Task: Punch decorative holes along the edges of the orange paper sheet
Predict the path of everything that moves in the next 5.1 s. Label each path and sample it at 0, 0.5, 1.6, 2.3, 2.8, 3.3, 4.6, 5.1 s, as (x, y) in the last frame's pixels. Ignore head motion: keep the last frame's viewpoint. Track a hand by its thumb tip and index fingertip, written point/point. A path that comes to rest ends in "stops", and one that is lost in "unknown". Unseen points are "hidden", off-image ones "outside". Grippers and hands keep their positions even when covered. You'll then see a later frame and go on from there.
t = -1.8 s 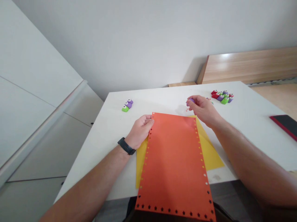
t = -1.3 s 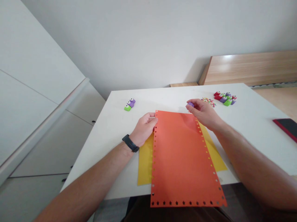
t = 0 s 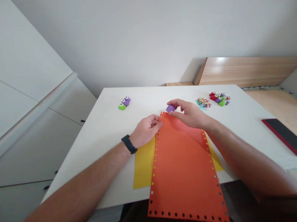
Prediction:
purple craft punch: (170, 109) (165, 116) stops
right hand: (171, 113)/(167, 106) (166, 120)/(161, 114) (166, 121)/(164, 119) stops

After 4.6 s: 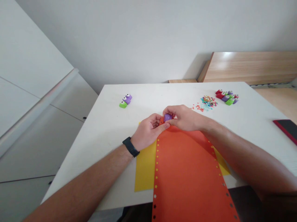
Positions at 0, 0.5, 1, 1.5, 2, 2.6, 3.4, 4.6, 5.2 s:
left hand: (170, 125)/(166, 122) (169, 125)/(165, 120) (167, 123)/(164, 120) (167, 123)/(164, 120) (167, 123)/(165, 120) (170, 126)/(168, 119) (171, 126)/(169, 121) (164, 119)/(166, 121) (164, 118)/(166, 120)

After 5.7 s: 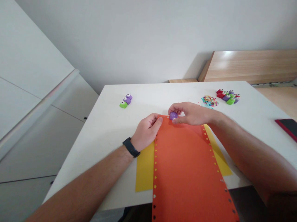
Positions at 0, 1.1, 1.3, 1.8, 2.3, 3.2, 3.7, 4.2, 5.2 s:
purple craft punch: (174, 116) (172, 117) (171, 117) (170, 119) (169, 120) (172, 117) (174, 117) (173, 118) (171, 120)
left hand: (164, 118)/(166, 120) (166, 120)/(167, 120) (171, 126)/(166, 118) (171, 126)/(168, 119) (171, 126)/(167, 120) (166, 121)/(167, 120) (165, 121)/(165, 119) (165, 122)/(165, 119) (173, 127)/(168, 119)

